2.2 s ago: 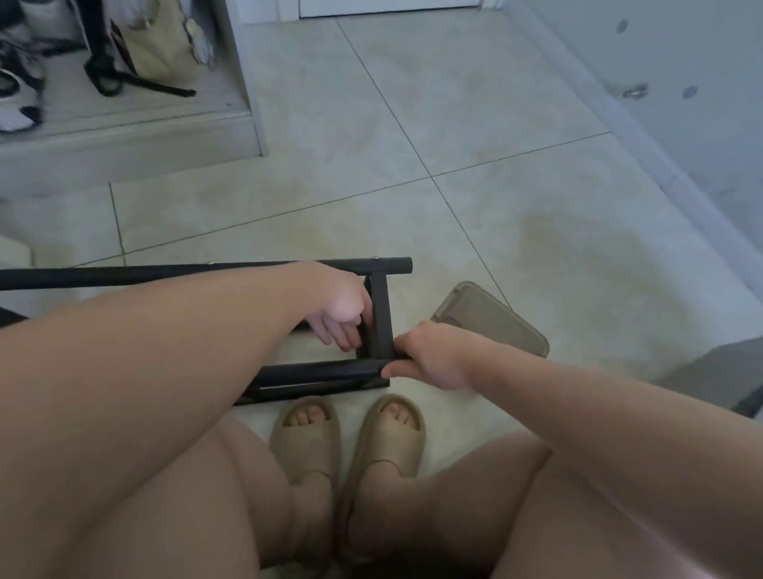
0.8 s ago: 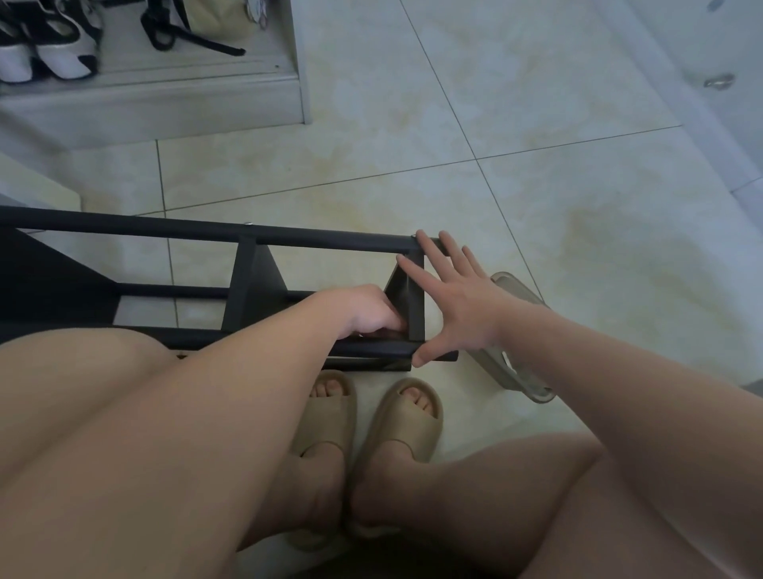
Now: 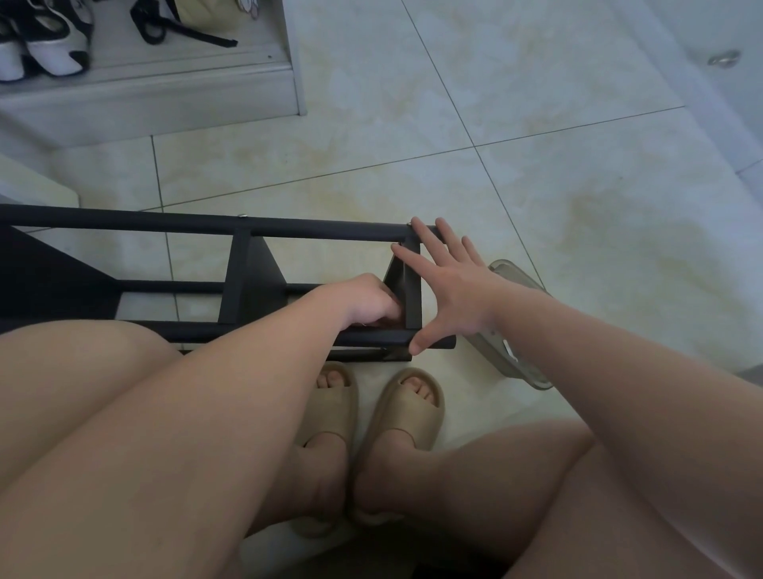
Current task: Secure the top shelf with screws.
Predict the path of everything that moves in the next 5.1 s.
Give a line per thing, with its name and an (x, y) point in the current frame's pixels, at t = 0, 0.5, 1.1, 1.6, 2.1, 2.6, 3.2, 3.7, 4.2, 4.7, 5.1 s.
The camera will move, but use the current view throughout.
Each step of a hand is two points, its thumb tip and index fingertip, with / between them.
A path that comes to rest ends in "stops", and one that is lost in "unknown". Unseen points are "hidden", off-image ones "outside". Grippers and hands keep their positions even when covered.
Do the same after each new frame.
left hand: (399, 319)/(399, 324) (403, 327)/(403, 336) stops

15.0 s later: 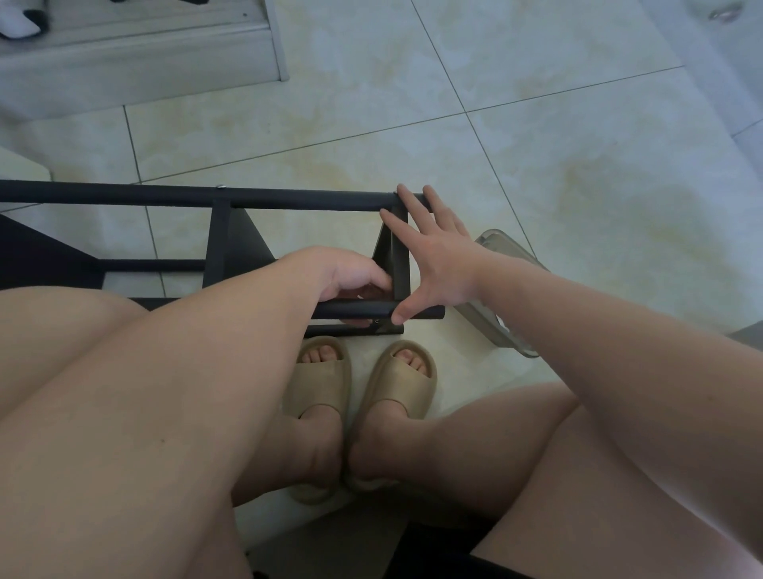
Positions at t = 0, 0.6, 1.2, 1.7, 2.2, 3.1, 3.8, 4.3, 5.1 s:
black three-tier shelf rack: (232, 244) (231, 244) (231, 243) (231, 243) (231, 243) (231, 244) (234, 243) (240, 233) (224, 196)
left hand: (392, 299)/(395, 308) (393, 299)/(394, 307) (395, 300)/(395, 309) (394, 298)/(397, 307) (394, 297)/(396, 308) (394, 300)/(397, 307) (390, 302)/(398, 302) (364, 290)/(328, 308) (337, 194)/(312, 205)
right hand: (387, 322)/(386, 207) (387, 323)/(386, 208) (388, 322)/(387, 206) (387, 322)/(386, 207) (387, 323)/(387, 207) (387, 322)/(388, 206) (387, 322)/(386, 208) (387, 315)/(381, 255) (401, 183)/(383, 166)

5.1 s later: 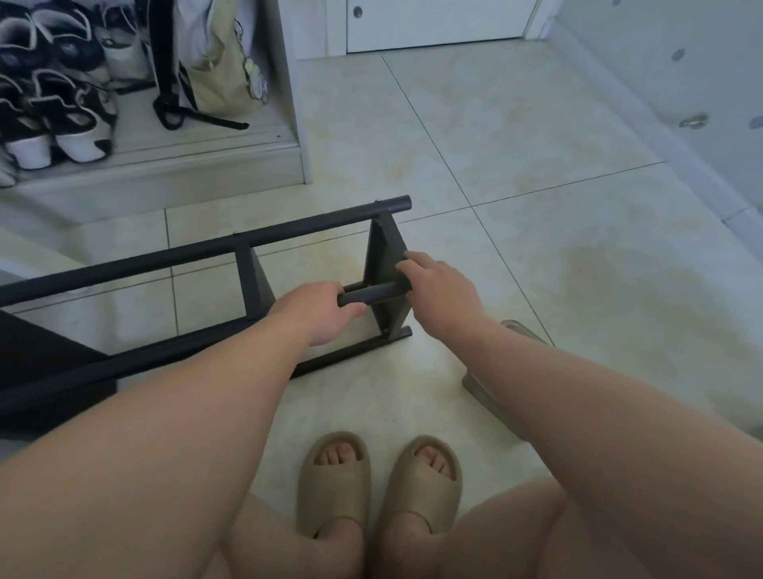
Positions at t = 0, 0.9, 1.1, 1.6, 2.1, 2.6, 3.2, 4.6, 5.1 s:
black three-tier shelf rack: (250, 293) (252, 310) (252, 310) (252, 310) (252, 310) (252, 310) (252, 310) (255, 272) (256, 285)
small silver wrench: hidden (532, 413) (532, 413) (533, 385) (535, 346) (539, 288) (431, 336) (335, 301) (317, 357)
left hand: (364, 301)/(340, 312) (471, 371)/(470, 359) (490, 378)/(492, 361) (507, 398)/(493, 388) (493, 380)/(490, 370) (434, 318)/(431, 324) (416, 349)/(424, 336) (316, 302)/(319, 309) (296, 368)/(293, 365)
right hand: (424, 290)/(406, 273) (533, 372)/(524, 363) (527, 383)/(514, 376) (527, 407)/(529, 402) (527, 390)/(525, 386) (531, 303)/(528, 292) (441, 342)/(465, 335) (415, 329)/(414, 283) (397, 416)/(409, 371)

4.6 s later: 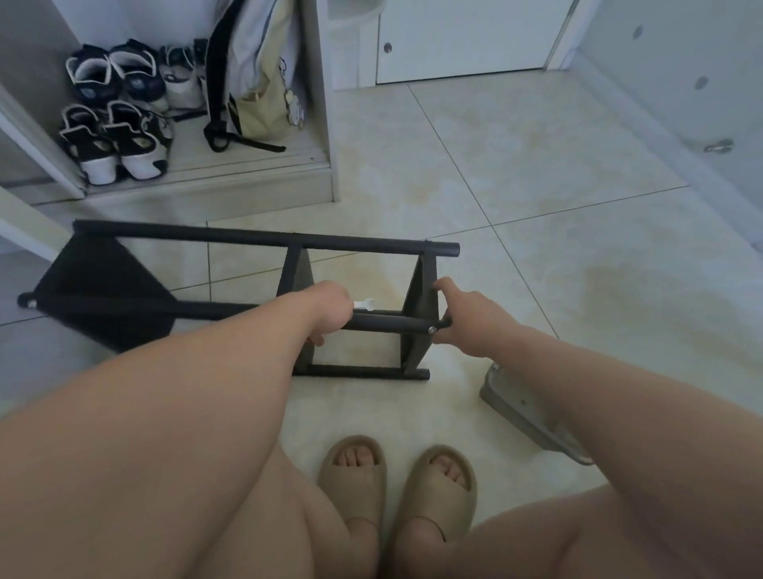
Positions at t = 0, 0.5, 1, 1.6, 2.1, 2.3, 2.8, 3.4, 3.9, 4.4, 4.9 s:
black three-tier shelf rack: (286, 281) (286, 292) (285, 315) (284, 362) (274, 364) (277, 359) (273, 370) (276, 369) (275, 377) stops
small silver wrench: (361, 304) (343, 354) (326, 392) (325, 453) (318, 456) (322, 441) (315, 447) (330, 465) (387, 473) (402, 469) (404, 466)
left hand: (343, 306)/(345, 313) (324, 364)/(320, 363) (304, 393)/(302, 393) (306, 454)/(308, 468) (295, 453)/(293, 457) (303, 439)/(304, 445) (295, 445)/(286, 468) (296, 455)/(302, 469) (384, 470)/(387, 479) (401, 451)/(402, 458) (410, 444)/(409, 452)
right hand: (434, 335)/(435, 292) (415, 415)/(428, 373) (403, 453)/(416, 386) (416, 545)/(425, 482) (413, 531)/(417, 451) (416, 501)/(423, 422) (374, 553)/(413, 395) (386, 549)/(431, 392) (385, 541)/(431, 393) stops

